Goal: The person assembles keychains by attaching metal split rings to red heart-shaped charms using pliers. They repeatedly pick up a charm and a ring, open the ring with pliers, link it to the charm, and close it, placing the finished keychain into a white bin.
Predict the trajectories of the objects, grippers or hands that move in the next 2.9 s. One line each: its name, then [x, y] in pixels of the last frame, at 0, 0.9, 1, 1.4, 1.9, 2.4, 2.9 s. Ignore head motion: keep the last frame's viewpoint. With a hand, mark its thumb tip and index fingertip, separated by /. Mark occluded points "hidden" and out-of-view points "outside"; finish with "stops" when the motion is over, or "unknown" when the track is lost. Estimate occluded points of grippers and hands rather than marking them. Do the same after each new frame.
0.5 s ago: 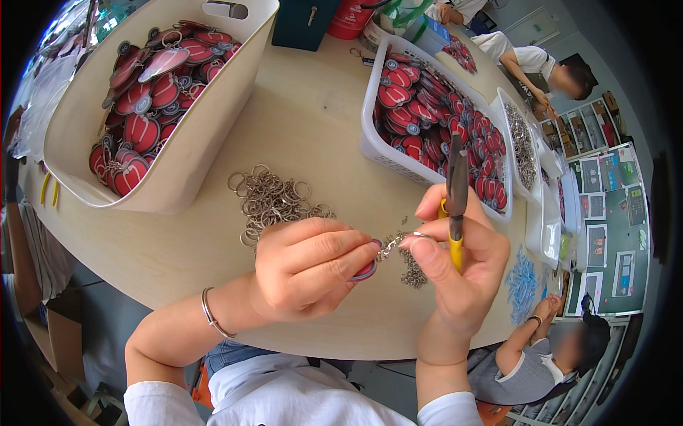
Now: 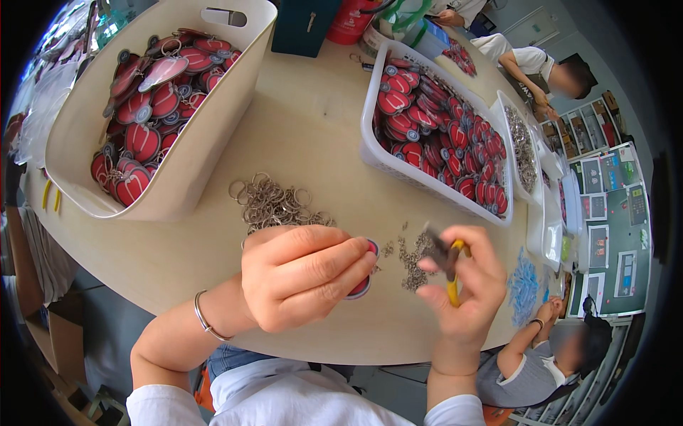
yellow-handled pliers: [446, 261] [405, 292] [401, 293] [406, 293] [399, 304] [396, 309] [384, 280]
red charm with key ring and chain: [360, 272] [351, 267] [349, 272] [351, 284] [346, 293] [344, 290] [342, 268]
left hand: [336, 266]/[367, 254] [329, 265]/[359, 249] [329, 269]/[358, 255] [333, 278]/[363, 268] [330, 281]/[356, 278] [340, 283]/[356, 281] [318, 269]/[353, 259]
right hand: [405, 288]/[433, 278] [395, 301]/[416, 299] [387, 303]/[411, 300] [386, 311]/[411, 300] [380, 316]/[407, 313] [386, 316]/[409, 315] [370, 299]/[394, 296]

